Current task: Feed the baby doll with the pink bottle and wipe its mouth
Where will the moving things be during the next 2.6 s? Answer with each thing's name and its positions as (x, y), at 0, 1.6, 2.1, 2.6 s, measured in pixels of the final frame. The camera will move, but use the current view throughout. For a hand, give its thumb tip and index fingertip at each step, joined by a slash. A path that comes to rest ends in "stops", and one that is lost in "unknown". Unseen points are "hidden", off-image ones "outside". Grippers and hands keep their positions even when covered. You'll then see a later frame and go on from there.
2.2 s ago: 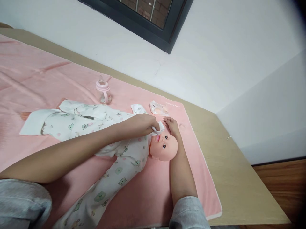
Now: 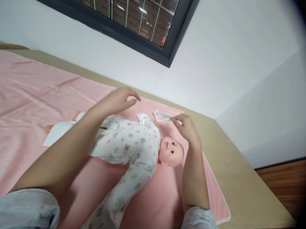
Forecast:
pink baby bottle: hidden (113, 103) (113, 103) (127, 94)
left hand: (136, 101)/(140, 103) (112, 107)/(114, 99) (115, 106)/(115, 96) (131, 101)/(131, 88)
right hand: (174, 120)/(170, 120) (184, 128)/(184, 124) (183, 132)/(190, 129) (180, 126)/(187, 124)

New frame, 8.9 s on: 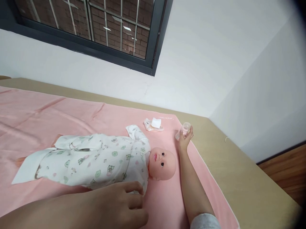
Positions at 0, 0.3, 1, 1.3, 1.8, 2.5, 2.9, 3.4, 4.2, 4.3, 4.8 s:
pink baby bottle: (182, 132) (183, 132) (183, 129) (176, 121) (144, 134) (139, 128) (121, 116) (108, 118) (104, 120) stops
clear bottle cap: (186, 127) (187, 127) (189, 125) (187, 114) (157, 125) (169, 122) (183, 119) (182, 128) (181, 138) stops
right hand: (182, 130)/(192, 127) (180, 131)/(194, 126) (182, 126)/(195, 120) (176, 120)/(194, 109) (139, 143)/(163, 115) (165, 131)/(180, 114) (179, 122)/(189, 116) unknown

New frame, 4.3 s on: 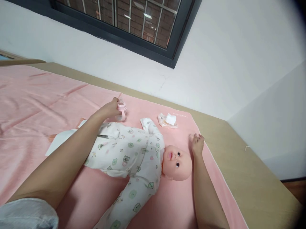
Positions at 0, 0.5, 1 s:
left hand: (120, 114)/(119, 102) (120, 114)/(118, 103) (122, 105)/(109, 82)

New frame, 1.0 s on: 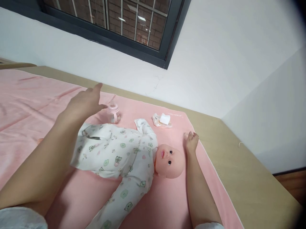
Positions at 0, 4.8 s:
left hand: (115, 107)/(101, 85) (119, 109)/(115, 99)
right hand: (191, 132)/(193, 133) (144, 145)/(147, 140)

